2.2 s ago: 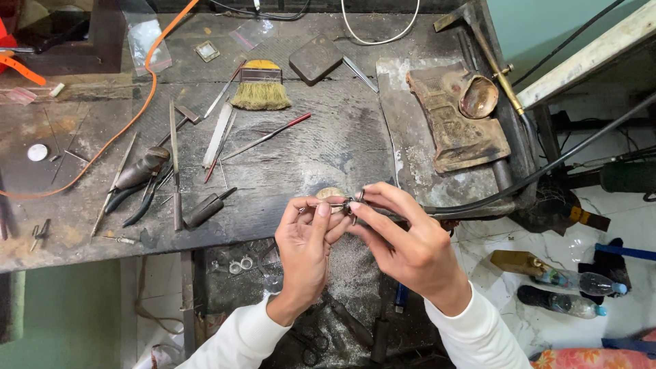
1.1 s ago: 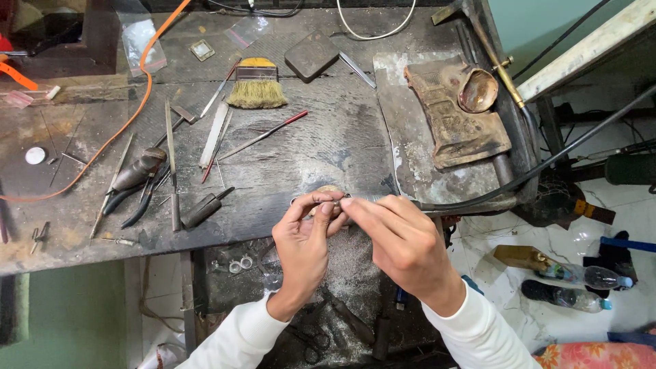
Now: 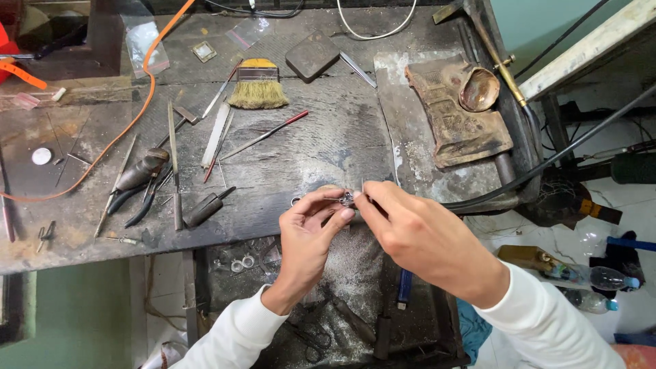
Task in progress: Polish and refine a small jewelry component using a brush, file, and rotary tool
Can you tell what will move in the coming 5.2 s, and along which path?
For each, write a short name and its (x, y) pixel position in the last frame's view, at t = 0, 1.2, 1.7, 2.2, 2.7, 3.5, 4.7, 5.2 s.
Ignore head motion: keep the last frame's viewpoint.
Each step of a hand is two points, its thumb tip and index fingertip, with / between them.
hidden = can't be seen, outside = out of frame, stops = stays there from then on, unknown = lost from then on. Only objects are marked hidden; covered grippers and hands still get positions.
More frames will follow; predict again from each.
silver rotary tool handpiece: (381, 203) (391, 215) (389, 213) (393, 213) (397, 211) (394, 202) (354, 217) (383, 253)
T-shaped metal chuck key: (357, 195) (362, 209) (364, 210) (366, 210) (369, 206) (365, 202) hidden (240, 128)
left hand: (350, 214)/(341, 195) (354, 221)/(349, 214) (349, 220)/(346, 216) (349, 220)/(342, 220) (357, 215)/(350, 220) (350, 204)/(346, 209) (321, 223)/(321, 227) (348, 279)/(349, 276)
right hand: (374, 211)/(360, 198) (364, 222)/(367, 216) (391, 228)/(359, 206) (370, 230)/(373, 212) (388, 213)/(388, 230) (365, 201)/(372, 211) (279, 146)/(265, 108) (389, 259)/(364, 250)

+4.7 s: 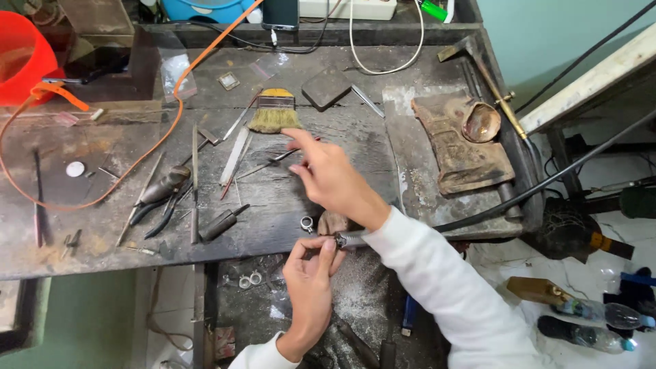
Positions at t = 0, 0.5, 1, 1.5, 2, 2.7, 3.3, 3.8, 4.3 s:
silver rotary tool handpiece: (361, 239) (388, 275) (426, 285) (434, 222) (409, 187) (398, 196) stops
silver ring: (306, 222) (306, 222) (306, 222) (306, 222) (343, 198) (340, 206) stops
dark cylindrical sanding mandrel: (219, 224) (219, 224) (220, 217) (225, 165) stops
left hand: (329, 242)/(329, 247) (354, 298)/(355, 295) (225, 224)/(214, 211) (272, 191)/(269, 174) (347, 198)/(346, 189) (337, 206)/(340, 202) stops
right hand: (294, 168)/(283, 134) (394, 281)/(370, 271) (421, 288)/(439, 268) (426, 221)/(451, 215) (395, 186)/(426, 175) (383, 196)/(411, 183) (377, 198)/(406, 186) stops

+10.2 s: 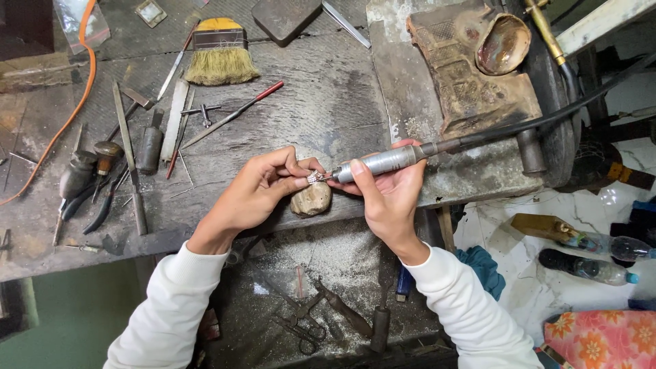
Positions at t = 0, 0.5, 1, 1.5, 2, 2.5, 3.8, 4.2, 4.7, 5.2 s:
left hand: (309, 182)/(300, 183) (307, 182)/(304, 180) (309, 181)/(306, 180) (311, 182)/(307, 178) (310, 180)/(306, 177) (312, 181)/(307, 176) (312, 183)/(309, 176) (307, 181)/(312, 174) (309, 180)/(308, 175) (309, 182)/(307, 178)

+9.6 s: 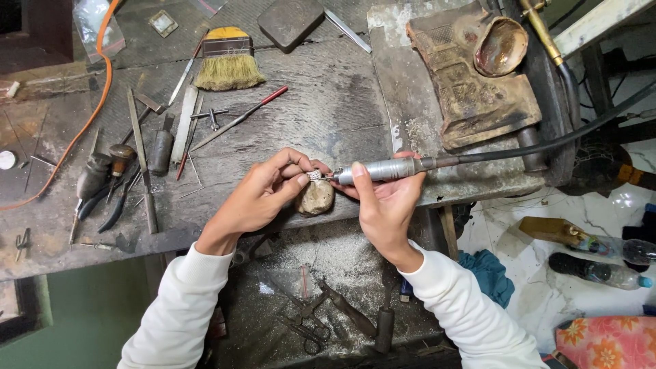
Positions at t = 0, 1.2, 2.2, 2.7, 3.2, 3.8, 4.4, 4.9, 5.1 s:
left hand: (307, 180)/(315, 173) (308, 176)/(318, 170) (313, 177)/(310, 160) (310, 179)/(315, 165) (311, 179)/(314, 173) (312, 180)/(313, 176) stops
right hand: (355, 167)/(389, 156) (356, 169)/(393, 158) (368, 171)/(403, 153) (358, 176)/(396, 158) (356, 174)/(394, 157) (352, 171)/(393, 154) (350, 168)/(391, 151) stops

